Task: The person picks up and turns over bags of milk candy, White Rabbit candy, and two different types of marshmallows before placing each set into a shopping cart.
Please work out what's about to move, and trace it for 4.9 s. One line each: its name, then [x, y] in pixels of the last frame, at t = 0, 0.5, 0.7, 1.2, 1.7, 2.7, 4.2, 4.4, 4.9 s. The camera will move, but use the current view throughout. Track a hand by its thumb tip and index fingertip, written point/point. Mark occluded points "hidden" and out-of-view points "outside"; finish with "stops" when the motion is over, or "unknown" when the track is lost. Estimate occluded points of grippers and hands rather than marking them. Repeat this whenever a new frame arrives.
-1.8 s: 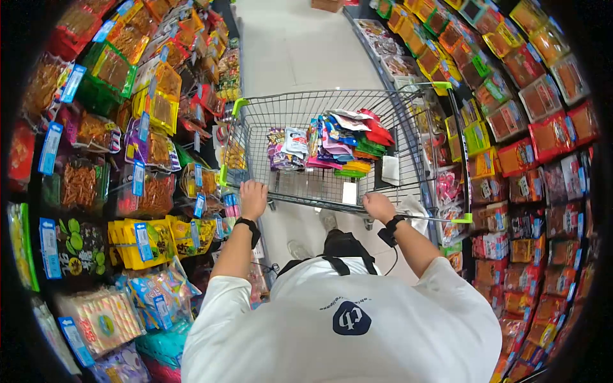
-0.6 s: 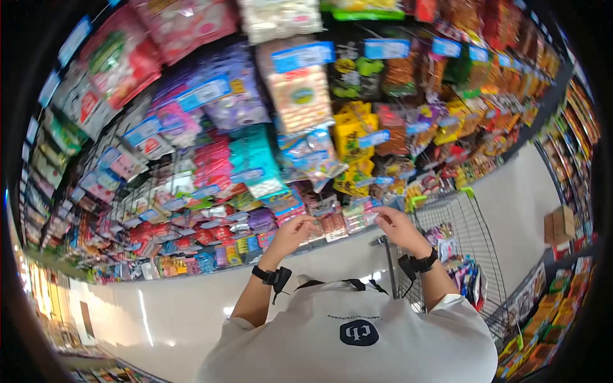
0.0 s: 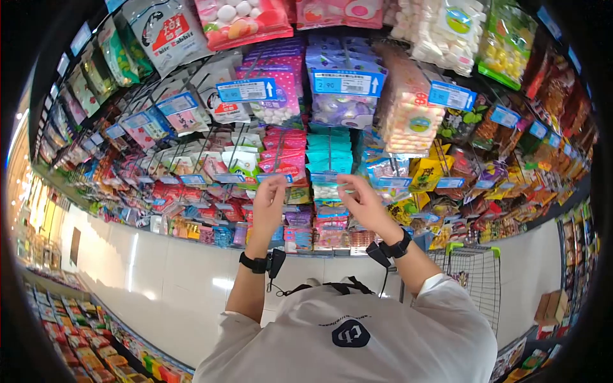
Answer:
pink and purple marshmallow bag: hidden hidden hidden hidden hidden [252, 176] [261, 183] [250, 178] [271, 172]
pink and purple marshmallow bag: [271, 94] [271, 94] [270, 92] [271, 99] [262, 135] [324, 177] [322, 184] [309, 185] [316, 178]
left hand: [283, 187]/[284, 179] [258, 116]/[248, 101] [264, 109]/[256, 94] [265, 108]/[256, 98] [254, 149]/[240, 133] [228, 184]/[237, 181] [235, 189]/[253, 184] [234, 186]/[262, 185] [264, 189]/[257, 167]
right hand: [340, 196]/[339, 181] [281, 128]/[305, 98] [276, 112]/[307, 86] [282, 103]/[294, 97] [275, 145]/[288, 131] [335, 177]/[338, 171] [333, 191]/[338, 177] [324, 194]/[329, 176] [310, 189]/[322, 168]

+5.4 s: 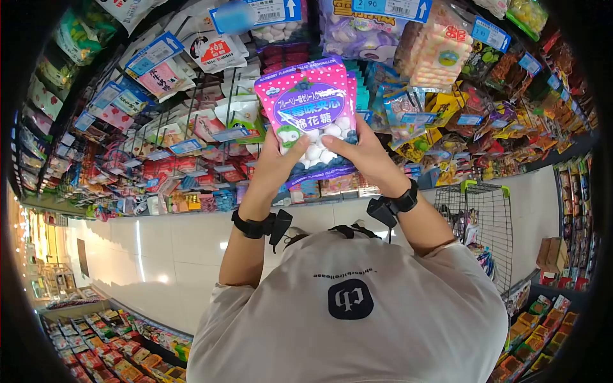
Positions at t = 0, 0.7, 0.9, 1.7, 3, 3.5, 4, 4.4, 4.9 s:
pink and purple marshmallow bag: [308, 120] [329, 102] [357, 112] hidden hidden [290, 120] [305, 123] [370, 127] [437, 137]
pink and purple marshmallow bag: [334, 111] [316, 102] [337, 104] [317, 115] [318, 124] [358, 112] [367, 116] [379, 128] [393, 138]
left hand: [304, 138]/[296, 119] [334, 139]/[303, 102] [324, 150]/[314, 102] [304, 136]/[296, 115] [285, 131]/[292, 113] [267, 121]/[273, 109] [285, 122]/[288, 110] [358, 134]/[346, 113] [386, 149]/[375, 132]
right hand: [326, 140]/[333, 112] [310, 153]/[328, 98] [328, 143]/[327, 105] [344, 123]/[352, 95] [341, 125]/[349, 101] [376, 115]/[379, 98] [387, 118]/[389, 99] [401, 131]/[410, 101] [448, 138]/[446, 116]

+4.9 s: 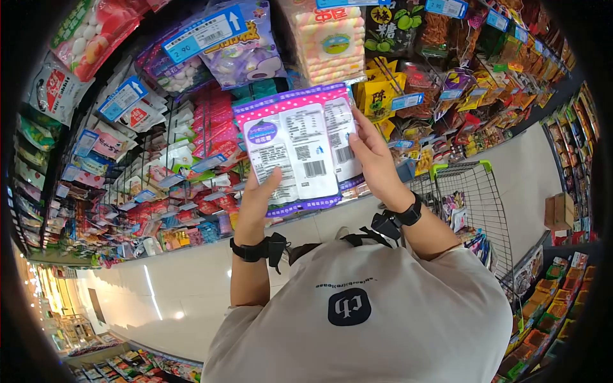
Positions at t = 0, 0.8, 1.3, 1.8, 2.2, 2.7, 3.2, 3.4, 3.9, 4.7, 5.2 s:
pink and purple marshmallow bag: [340, 137] [353, 134] [356, 137] [354, 127] [353, 118] [432, 215] [468, 228] [476, 236] [455, 229] [455, 213] [449, 215]
pink and purple marshmallow bag: [289, 153] [300, 146] [307, 144] [343, 142] [379, 129] hidden hidden hidden hidden hidden hidden
left hand: [277, 168]/[273, 153] [292, 161]/[284, 145] [298, 160]/[291, 145] [338, 162]/[319, 131] [372, 163]/[341, 117] [410, 221]/[424, 187] [479, 243]/[479, 233] [490, 253]/[489, 237] [482, 228]/[476, 223] [474, 205]/[467, 205] [462, 211]/[455, 204]
right hand: [351, 135]/[351, 110] [374, 130]/[368, 113] [379, 133]/[372, 117] [373, 153]/[380, 124] [368, 180]/[408, 144] [448, 235]/[452, 222] [486, 266]/[489, 257] [488, 273]/[495, 264] [474, 253]/[478, 248] [471, 219]/[473, 226] [465, 221]/[470, 227]

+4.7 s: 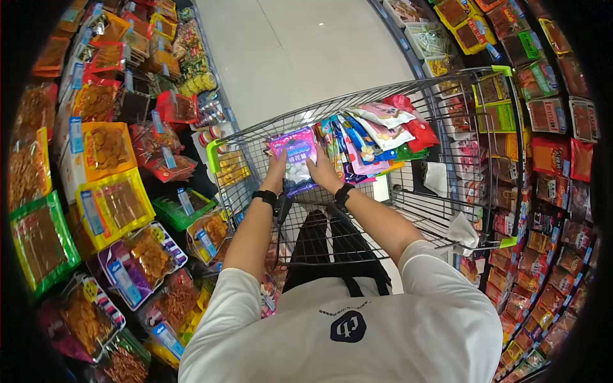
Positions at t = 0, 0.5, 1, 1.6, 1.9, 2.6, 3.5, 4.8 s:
left hand: [284, 149]/[284, 150] [292, 147]/[283, 154] [277, 157]/[279, 163] [304, 284]/[299, 278] [311, 327]/[303, 322] outside outside outside
right hand: [307, 159]/[317, 144] [309, 157]/[318, 142] [319, 181]/[318, 171] [380, 258]/[380, 249] [348, 297]/[338, 285] outside outside outside

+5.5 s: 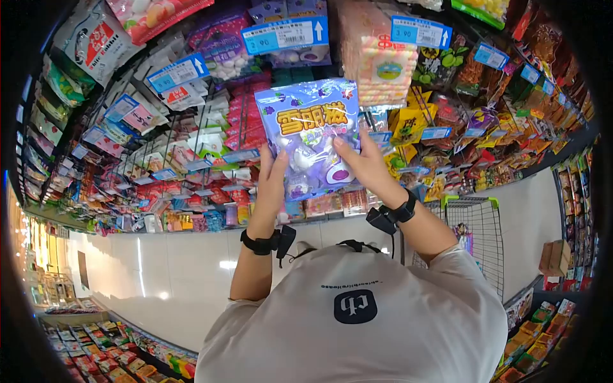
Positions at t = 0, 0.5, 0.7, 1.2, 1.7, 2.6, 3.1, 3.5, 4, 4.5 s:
lavender grape marshmallow bag: hidden [283, 140] [285, 144] [291, 146] [294, 148] [298, 148] [308, 146] [317, 154] [330, 160] [333, 197]
lavender grape marshmallow bag: [311, 138] [362, 132] [365, 135] [371, 138] [362, 149] [369, 155] [384, 155] [379, 155] [370, 157] [367, 152]
left hand: [281, 149]/[279, 134] [271, 157]/[271, 149] [272, 160]/[273, 153] [278, 161]/[276, 155] [288, 160]/[290, 155] [292, 159]/[295, 154] [296, 159]/[300, 154] [315, 160]/[321, 153] [339, 154]/[343, 144] [340, 167]/[342, 147]
right hand: [337, 141]/[335, 124] [381, 140]/[380, 129] [384, 143]/[383, 132] [391, 147]/[389, 136] [377, 152]/[379, 137] [394, 148]/[384, 148] [409, 147]/[400, 150] [404, 146]/[395, 147] [393, 147]/[380, 146] [391, 137]/[380, 133]

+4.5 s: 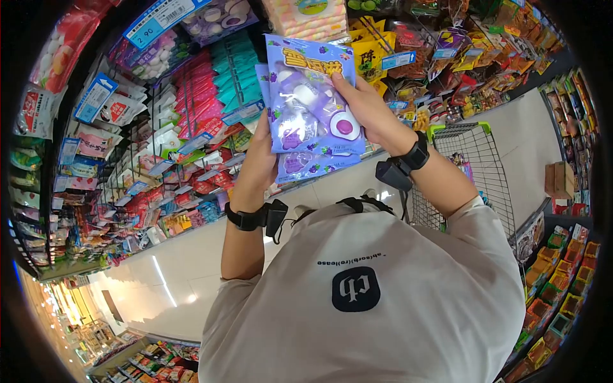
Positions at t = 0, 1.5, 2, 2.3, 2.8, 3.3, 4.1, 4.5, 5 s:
lavender grape marshmallow bag: [287, 158] [277, 70] [272, 97] [210, 97] [205, 89] [211, 86] [258, 90] [331, 106] [410, 165]
lavender grape marshmallow bag: [313, 98] [308, 16] [310, 39] [302, 75] [305, 75] [306, 75] [344, 83] hidden hidden
left hand: [284, 123]/[283, 102] [292, 139]/[260, 85] [250, 123]/[243, 104] [198, 130]/[191, 118] [183, 118]/[185, 105] [183, 115]/[187, 101] [233, 124]/[229, 108] [304, 128]/[284, 104] [386, 166]/[389, 141]
right hand: [335, 74]/[325, 73] [281, 95]/[278, 74] [303, 87]/[294, 83] [330, 65]/[311, 74] [334, 64]/[313, 75] [337, 64]/[315, 71] [368, 69]/[341, 76] [360, 124]/[345, 106] [432, 187]/[432, 168]

